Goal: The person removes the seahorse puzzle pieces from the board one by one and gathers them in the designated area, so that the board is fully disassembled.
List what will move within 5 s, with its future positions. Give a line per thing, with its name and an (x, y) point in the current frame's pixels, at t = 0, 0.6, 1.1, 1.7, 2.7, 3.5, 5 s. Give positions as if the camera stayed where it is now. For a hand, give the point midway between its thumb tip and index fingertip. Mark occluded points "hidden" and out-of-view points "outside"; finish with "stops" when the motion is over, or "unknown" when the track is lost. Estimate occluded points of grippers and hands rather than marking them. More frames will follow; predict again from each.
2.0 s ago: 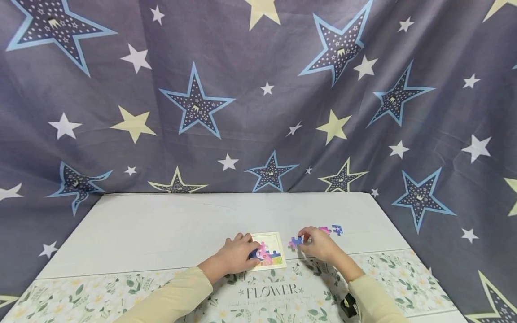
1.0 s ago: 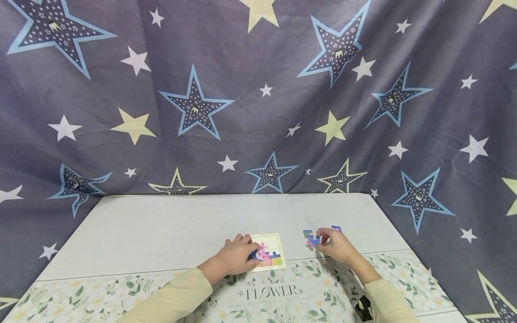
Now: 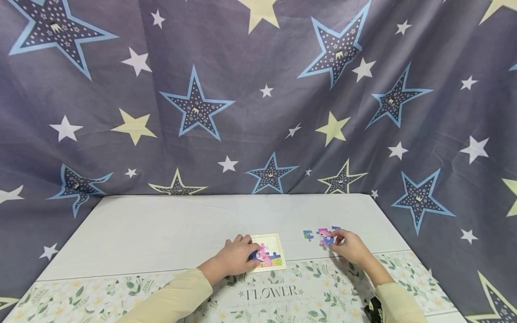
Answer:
dark blue puzzle piece: (328, 240) (336, 241) (341, 241) (340, 241) (340, 242) (340, 241) hidden
right hand: (324, 239) (332, 240) (337, 241) (338, 241) (337, 241) (337, 241) (314, 235)

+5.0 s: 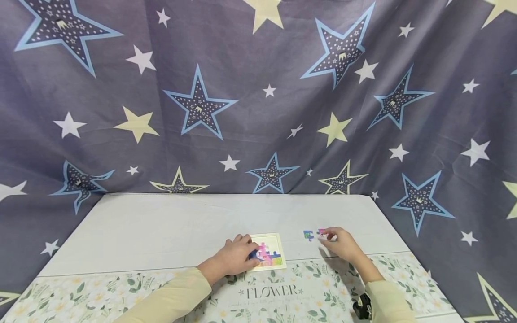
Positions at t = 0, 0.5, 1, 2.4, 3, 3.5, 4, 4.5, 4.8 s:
right hand: (315, 235) (299, 242) (283, 246) (263, 254) stops

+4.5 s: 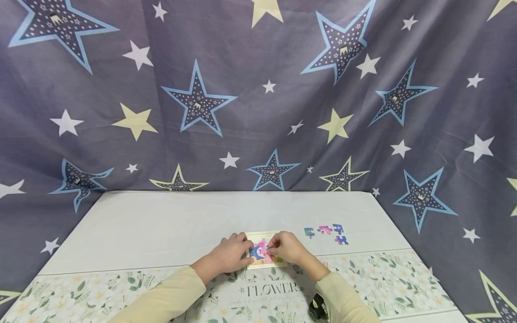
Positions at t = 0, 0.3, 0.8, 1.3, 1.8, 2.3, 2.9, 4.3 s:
pink puzzle piece: (263, 247) (263, 246) (267, 245) (273, 245) (280, 245) (287, 244) (296, 244) (317, 243)
right hand: (263, 250) (263, 249) (267, 247) (273, 247) (281, 247) (287, 246) (296, 246) (317, 246)

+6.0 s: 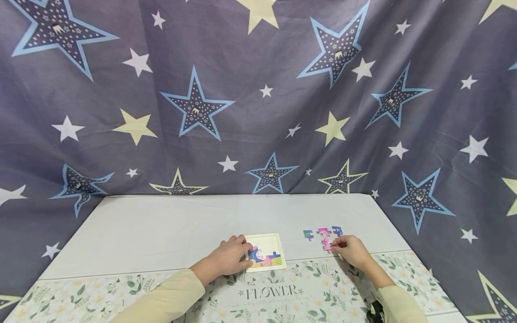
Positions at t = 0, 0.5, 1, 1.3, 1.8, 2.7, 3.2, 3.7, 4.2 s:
left hand: (248, 255) (248, 255) (248, 255) (248, 255) (248, 254) (251, 265) stops
right hand: (326, 246) (326, 246) (327, 247) (326, 247) (325, 244) (298, 241) (271, 245) (257, 249) (255, 251)

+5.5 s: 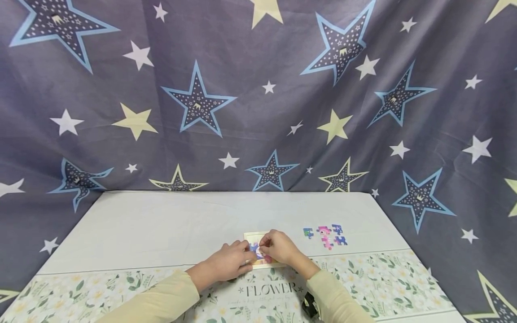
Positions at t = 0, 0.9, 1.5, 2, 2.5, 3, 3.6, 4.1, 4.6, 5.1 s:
light blue puzzle piece: (254, 248) (259, 243) (271, 244) (287, 245) (307, 248) (316, 248) (315, 247) (313, 247) stops
left hand: (248, 266) (249, 257) stops
right hand: (256, 247) (261, 243) (273, 243) (288, 245) (308, 248) (318, 246) (316, 246) stops

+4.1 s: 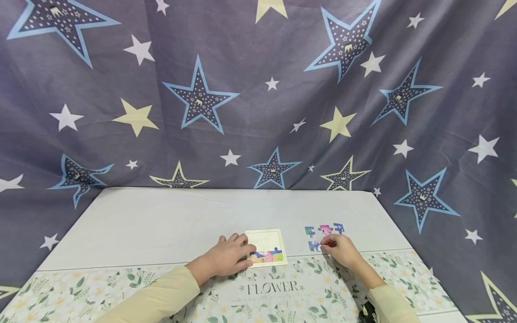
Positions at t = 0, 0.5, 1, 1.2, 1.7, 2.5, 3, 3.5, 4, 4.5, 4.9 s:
right hand: (315, 245) (314, 243) (314, 243) (314, 243) (314, 242) (293, 243) (278, 251) (274, 253) stops

